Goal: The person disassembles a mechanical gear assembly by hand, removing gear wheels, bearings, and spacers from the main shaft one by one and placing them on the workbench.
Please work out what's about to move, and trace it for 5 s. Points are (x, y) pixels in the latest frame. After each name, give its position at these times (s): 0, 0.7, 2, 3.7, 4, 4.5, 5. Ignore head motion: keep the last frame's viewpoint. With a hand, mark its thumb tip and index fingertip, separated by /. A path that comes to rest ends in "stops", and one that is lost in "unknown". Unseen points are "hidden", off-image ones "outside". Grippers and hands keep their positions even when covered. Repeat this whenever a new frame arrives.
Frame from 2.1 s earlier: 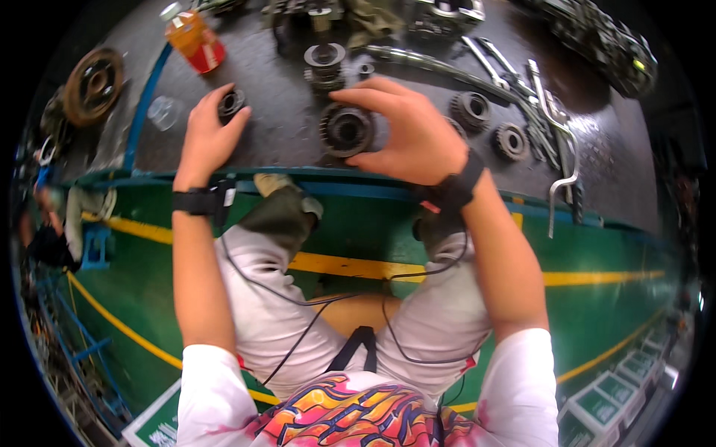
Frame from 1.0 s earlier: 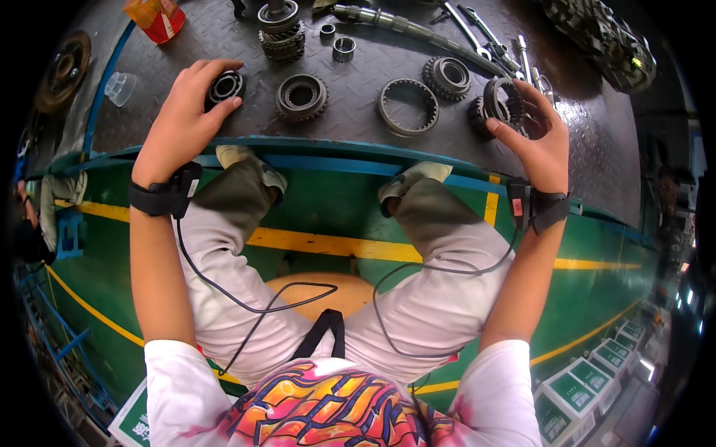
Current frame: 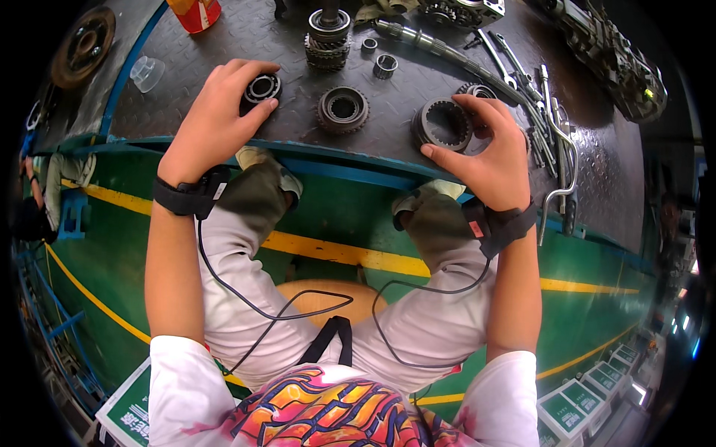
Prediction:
ball bearing: (262, 88) (263, 88) (273, 87) (248, 77) stops
splined gear shaft: (329, 25) (329, 25) (329, 25) (327, 20) (318, 23) (319, 20) (398, 69)
toothed synchronizer ring assembly: (445, 124) (502, 101) (422, 105) (387, 101) (392, 100) (392, 97) (459, 93)
left hand: (267, 100)/(273, 67) (264, 104)/(270, 67) (266, 108)/(274, 69) (343, 48)/(320, 7) (332, 61)/(323, 18) (335, 61)/(323, 15) (398, 116)/(398, 62)
right hand: (432, 150)/(457, 103) (485, 114)/(515, 87) (409, 140)/(414, 70) (385, 132)/(389, 73) (383, 132)/(394, 73) (377, 125)/(391, 68) (440, 112)/(462, 74)

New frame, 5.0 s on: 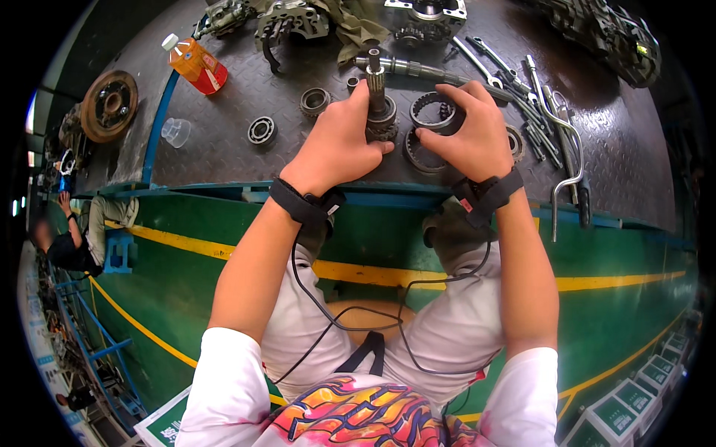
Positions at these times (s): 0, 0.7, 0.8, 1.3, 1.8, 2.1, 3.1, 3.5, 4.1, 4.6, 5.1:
splined gear shaft: (378, 103) (377, 107) (376, 106) (301, 80) (222, 108) (224, 112) (230, 110) stops
toothed synchronizer ring assembly: (434, 112) (429, 117) (427, 118) (395, 121) (385, 121) stops
left hand: (391, 143)/(380, 95) (384, 135)/(378, 101) (386, 133)/(379, 100) (342, 105)/(324, 76) (249, 115)/(230, 105) (246, 118)/(230, 114) unknown
right hand: (426, 131)/(442, 91) (421, 139)/(435, 95) (419, 140)/(433, 96) (392, 143)/(404, 95) (376, 145)/(383, 97) (378, 147)/(389, 98) (371, 144)/(396, 101) (373, 143)/(398, 98) (385, 148)/(394, 103) (381, 151)/(393, 106) (384, 149)/(393, 128)

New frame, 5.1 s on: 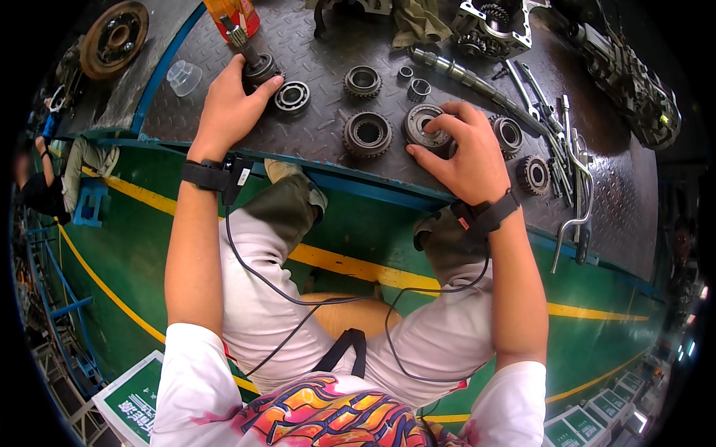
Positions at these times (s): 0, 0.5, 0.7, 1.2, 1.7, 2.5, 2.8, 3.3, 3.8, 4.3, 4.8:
toothed synchronizer ring assembly: (427, 125) (451, 107) (441, 115) (426, 125) (422, 136) (424, 138) (420, 139) (417, 160) (413, 161) (426, 126) (453, 115)
left hand: (278, 76)/(255, 65) (278, 76)/(256, 62) (278, 76)/(257, 63) (279, 76)/(258, 64) (276, 74)/(257, 60) (281, 77)/(258, 53) (283, 77)/(255, 53) (282, 78)/(256, 53) (280, 77)/(256, 51) (303, 62)/(273, 28) (447, 112)/(443, 90)
right hand: (419, 149)/(433, 130) (437, 129)/(453, 115) (431, 138)/(448, 119) (419, 147)/(435, 130) (414, 161)/(430, 143) (413, 161)/(432, 144) (410, 162)/(426, 132) (409, 186)/(416, 134) (423, 191)/(414, 156) (430, 137)/(435, 112) (480, 113)/(456, 96)

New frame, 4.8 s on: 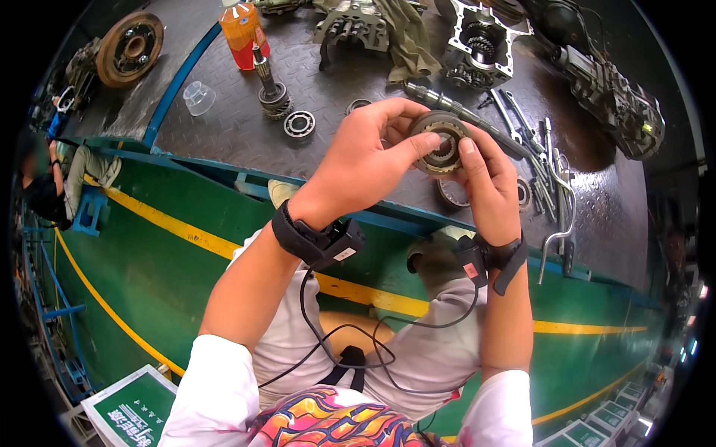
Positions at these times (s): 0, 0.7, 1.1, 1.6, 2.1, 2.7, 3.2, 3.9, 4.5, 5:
toothed synchronizer ring assembly: (440, 143) (448, 142) (442, 140) (435, 143) (424, 148) (413, 156) (414, 162) stops
small helical gear wheel: (359, 107) (359, 107) (359, 107) (359, 107) (360, 110) (362, 113) (364, 114) (435, 139) (454, 147) (455, 146)
left hand: (435, 141)/(432, 121) (434, 131)/(435, 119) (428, 131)/(431, 119) (420, 132)/(423, 118) (385, 117)/(389, 110) (352, 117)/(351, 102) (357, 124)/(361, 114) (416, 139)/(419, 133) (418, 147)/(415, 131) (412, 179)/(412, 157)
right hand: (463, 141)/(443, 126) (465, 153)/(453, 140) (460, 152)/(447, 137) (452, 153)/(442, 138) (429, 162)/(437, 142) (424, 178)/(421, 162) (422, 190)/(420, 165) (418, 172)/(444, 113) (437, 165)/(459, 131) (441, 163)/(466, 127)

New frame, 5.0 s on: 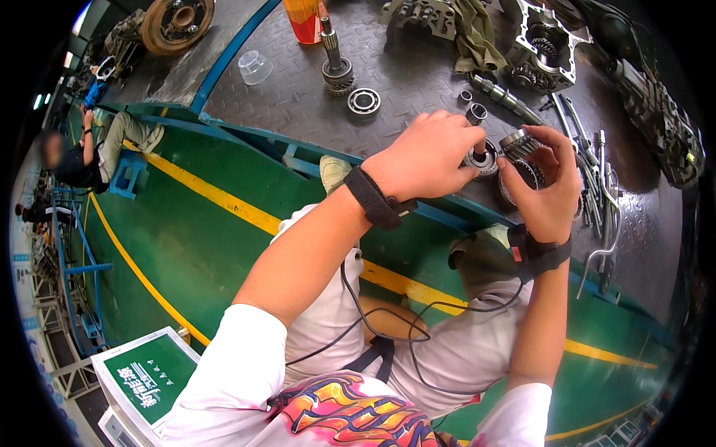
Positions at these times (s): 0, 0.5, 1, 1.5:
small helical gear wheel: (520, 144) (517, 143) (487, 154) (521, 142)
left hand: (472, 172)/(474, 149) (468, 169)/(474, 146) (463, 165)/(477, 120) (464, 178)/(476, 153)
right hand: (504, 160)/(531, 127) (507, 162)/(527, 127) (488, 174)/(496, 132) (512, 157)/(531, 122)

